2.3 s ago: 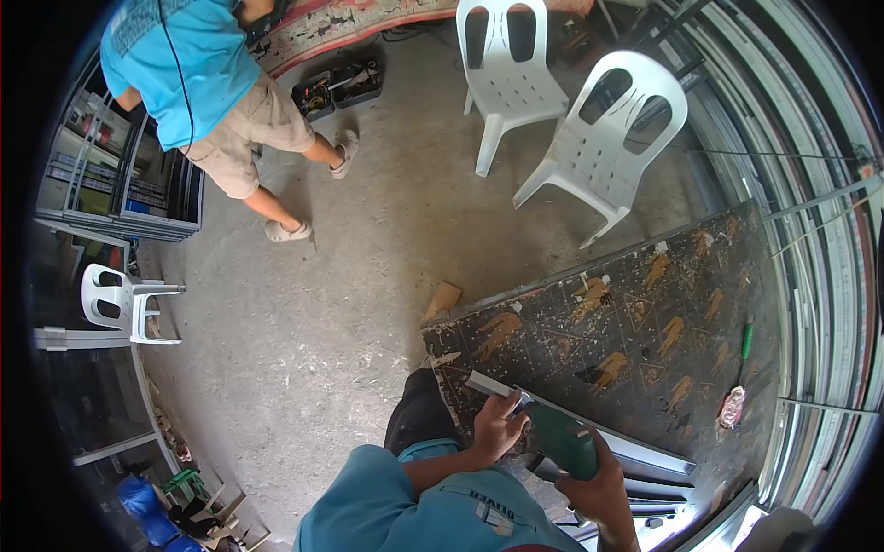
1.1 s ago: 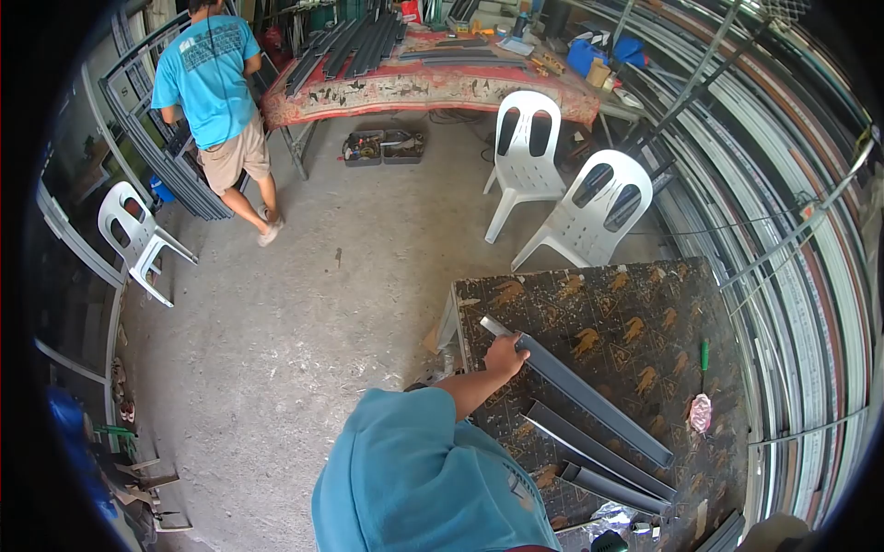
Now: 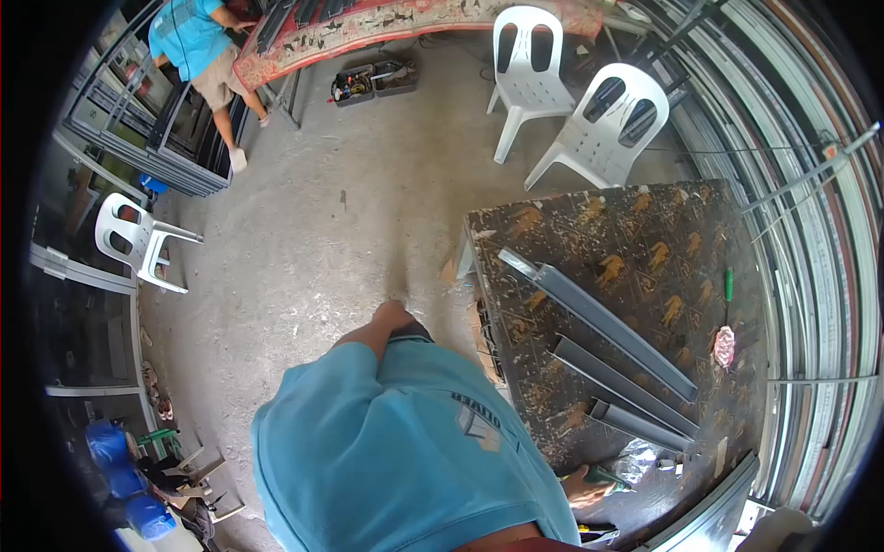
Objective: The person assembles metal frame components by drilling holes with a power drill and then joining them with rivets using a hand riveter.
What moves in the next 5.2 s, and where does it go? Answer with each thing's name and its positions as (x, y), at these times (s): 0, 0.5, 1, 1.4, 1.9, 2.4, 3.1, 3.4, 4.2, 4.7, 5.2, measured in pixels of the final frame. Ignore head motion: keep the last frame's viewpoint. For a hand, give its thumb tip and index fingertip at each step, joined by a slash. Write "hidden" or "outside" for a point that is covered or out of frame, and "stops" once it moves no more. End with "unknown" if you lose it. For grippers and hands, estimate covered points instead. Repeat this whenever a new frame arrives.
left hand: (413, 317)/(402, 312) (354, 288)/(358, 286) (298, 246)/(299, 252) (355, 110)/(354, 117) (360, 91)/(359, 99) (359, 41)/(360, 47) (371, 32)/(367, 42) (353, 27)/(346, 34) (329, 8)/(318, 15) stops
right hand: (589, 468)/(616, 480) (433, 233)/(445, 222) (397, 184)/(412, 198) (445, 105)/(452, 110) outside outside outside outside outside stops

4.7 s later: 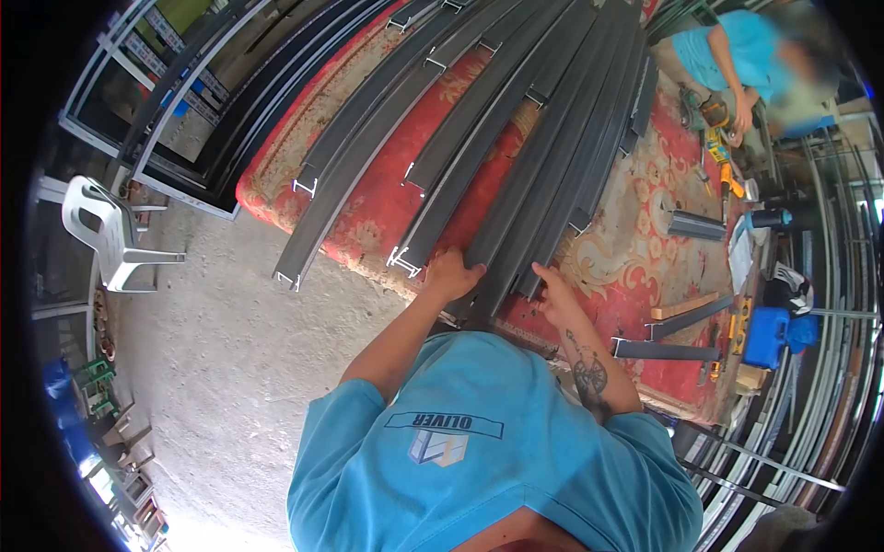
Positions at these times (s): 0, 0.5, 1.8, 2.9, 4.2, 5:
left hand: (482, 268)/(455, 254) (486, 267)/(458, 255) (509, 260)/(485, 244) (413, 485)/(411, 477) outside outside
right hand: (535, 266)/(534, 265) (536, 279)/(538, 265) (534, 287)/(544, 265) (413, 458)/(402, 447) outside outside

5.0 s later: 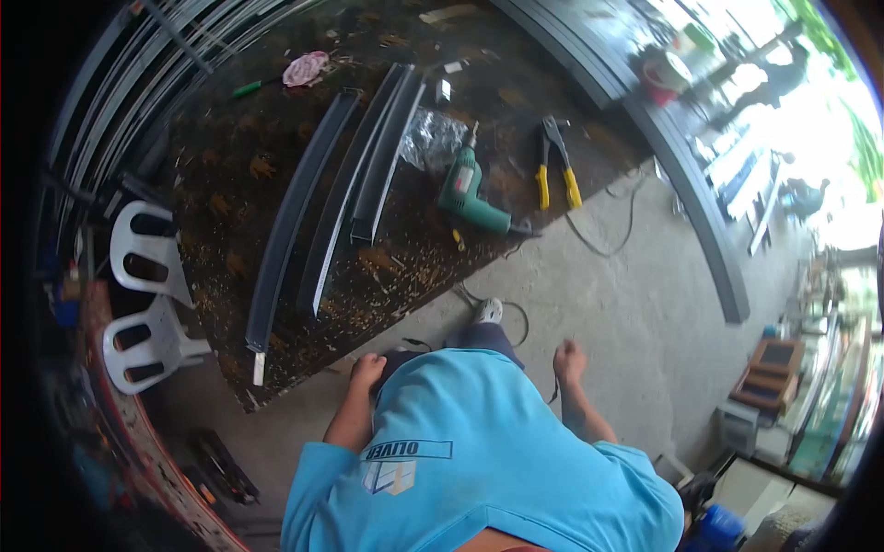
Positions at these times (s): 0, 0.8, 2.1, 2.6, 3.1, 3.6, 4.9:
yellow-handled hand riveter: (557, 163) (556, 159) (550, 142) stops
clear plastic bag of rivets: (432, 141) (432, 141) (429, 106) (418, 124) (426, 147) (418, 150) (434, 152)
left hand: (387, 361)/(378, 356) (392, 292)/(393, 303) (429, 112)/(424, 107) (419, 127)/(409, 126) (415, 145)/(415, 139) (412, 139)/(405, 137) (408, 143)/(402, 145)
right hand: (558, 348)/(562, 340) (524, 180)/(538, 160) (547, 155)/(550, 140) stops

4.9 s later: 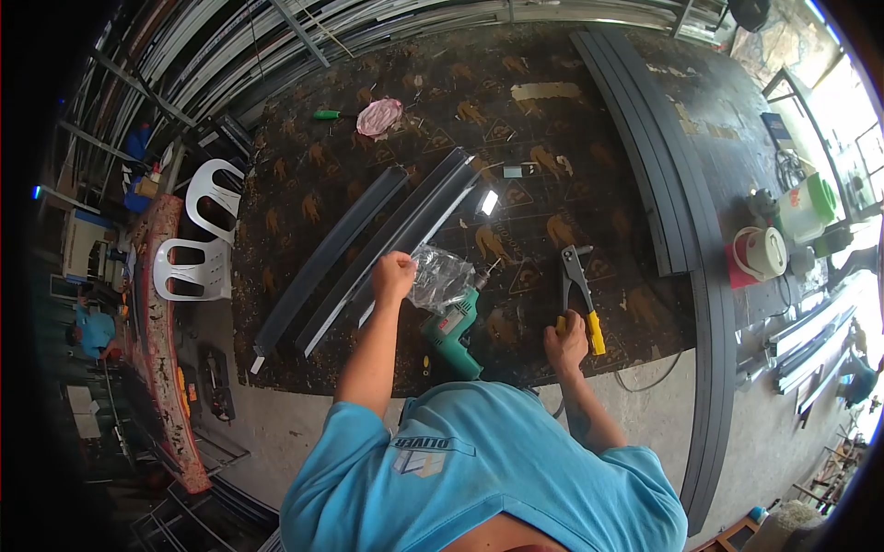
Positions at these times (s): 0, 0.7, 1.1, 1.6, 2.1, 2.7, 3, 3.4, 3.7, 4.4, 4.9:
yellow-handled hand riveter: (577, 297) (577, 296) (577, 297) (577, 298) (576, 298) (411, 362) (352, 376) (310, 383) (296, 378) (269, 361) (267, 361)
clear plastic bag of rivets: (439, 279) (430, 254) (438, 238) (441, 250) (453, 244) (416, 269) stops
left hand: (415, 264)/(410, 262) (416, 260)/(411, 257) (415, 249)/(409, 245) (420, 275)/(415, 287) (439, 288)/(433, 286) (362, 308)/(364, 300) (307, 346)/(307, 346) (277, 359)/(275, 359) (263, 366)/(265, 350) (243, 352)/(248, 349) (244, 354)/(252, 347)
right hand: (554, 328)/(570, 311) (554, 327)/(570, 311) (554, 328)/(570, 312) (554, 328)/(569, 312) (553, 328)/(568, 312) (436, 404)/(433, 384) (360, 416)/(358, 399) (308, 416)/(312, 402) (296, 401)/(302, 388) (263, 376)/(264, 362) (260, 377)/(258, 364)

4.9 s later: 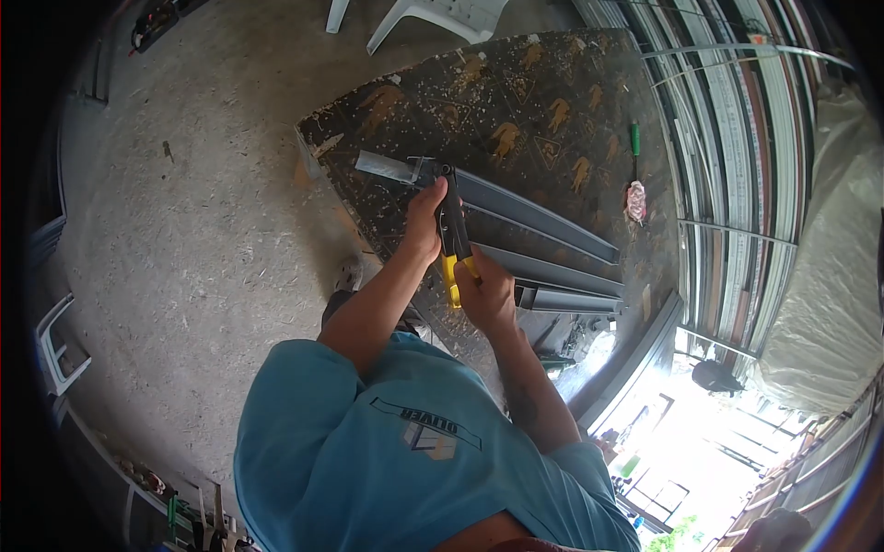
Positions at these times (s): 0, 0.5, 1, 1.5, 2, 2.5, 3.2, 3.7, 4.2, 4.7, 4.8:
green power drill: (552, 363) (552, 363) (552, 363) (552, 363) (552, 363) (552, 363) (552, 363) (547, 371) (556, 380) (500, 300) (471, 262)
yellow-handled hand riveter: (454, 237) (462, 237) (459, 246) (467, 237) (468, 240) (469, 241) (493, 324) (482, 318) stops
gray metal profile with silver end bracket: (514, 207) (514, 207) (514, 207) (514, 207) (514, 207) (514, 207) (514, 207) (514, 207) (510, 207) (502, 221) (505, 224)
left hand: (437, 179)/(454, 190) (453, 170)/(459, 190) (446, 174)/(452, 190) (446, 174)/(455, 188) (437, 176)/(452, 193) (476, 171)/(479, 192) (475, 305)/(457, 302) (465, 282)/(445, 279) (411, 187)/(404, 172) (410, 182)/(430, 164) (412, 183)/(429, 166)
right hand: (460, 269)/(470, 247) (443, 266)/(443, 268) (445, 265)/(438, 273) (462, 274)/(466, 266) (459, 279)/(460, 262) (443, 274)/(437, 267) (509, 394)/(500, 371) (533, 373)/(569, 386) (547, 380)/(573, 387) (506, 332)/(545, 295) (483, 295)/(524, 255)

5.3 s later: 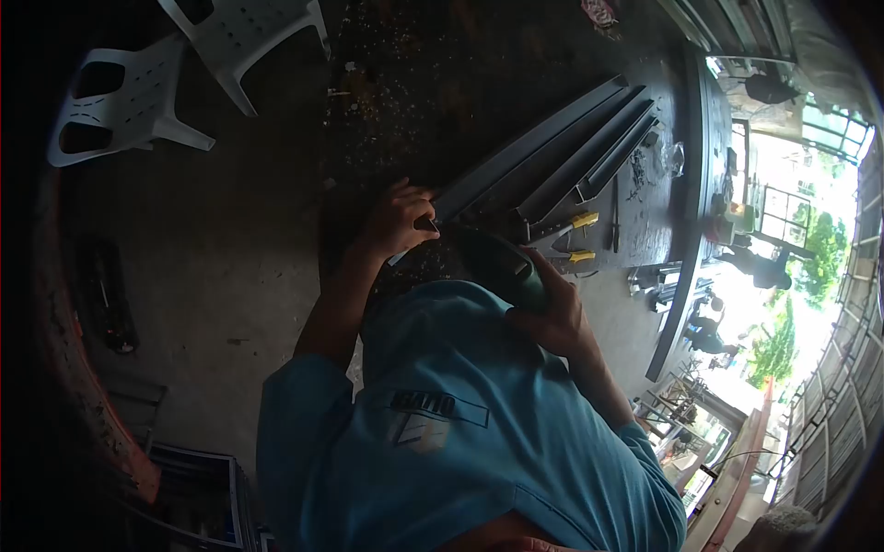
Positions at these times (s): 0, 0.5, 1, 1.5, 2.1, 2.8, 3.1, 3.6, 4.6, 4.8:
green power drill: (500, 269) (496, 268) (493, 270) (488, 281) (489, 289) (483, 284) (476, 279) (503, 262) (643, 234) (634, 219)
gray metal profile with silver end bracket: (518, 145) (522, 148) (518, 148) (515, 148) (510, 159) (514, 152) (515, 146) (513, 139) (537, 122) (537, 122)
left hand: (434, 234)/(426, 219) (433, 235)/(424, 217) (431, 235)/(425, 216) (433, 233)/(427, 216) (434, 230)/(429, 216) (432, 229)/(428, 217) (432, 230)/(427, 217) (434, 232)/(426, 214) (564, 240)/(558, 232) (593, 251)/(586, 240)
right hand: (518, 314)/(525, 246) (518, 309)/(521, 241) (516, 289)/(507, 223) (517, 297)/(501, 230) (520, 308)/(496, 239) (518, 311)/(491, 244) (516, 302)/(484, 236) (530, 285)/(521, 217) (638, 256)/(666, 237) (633, 242)/(659, 225)

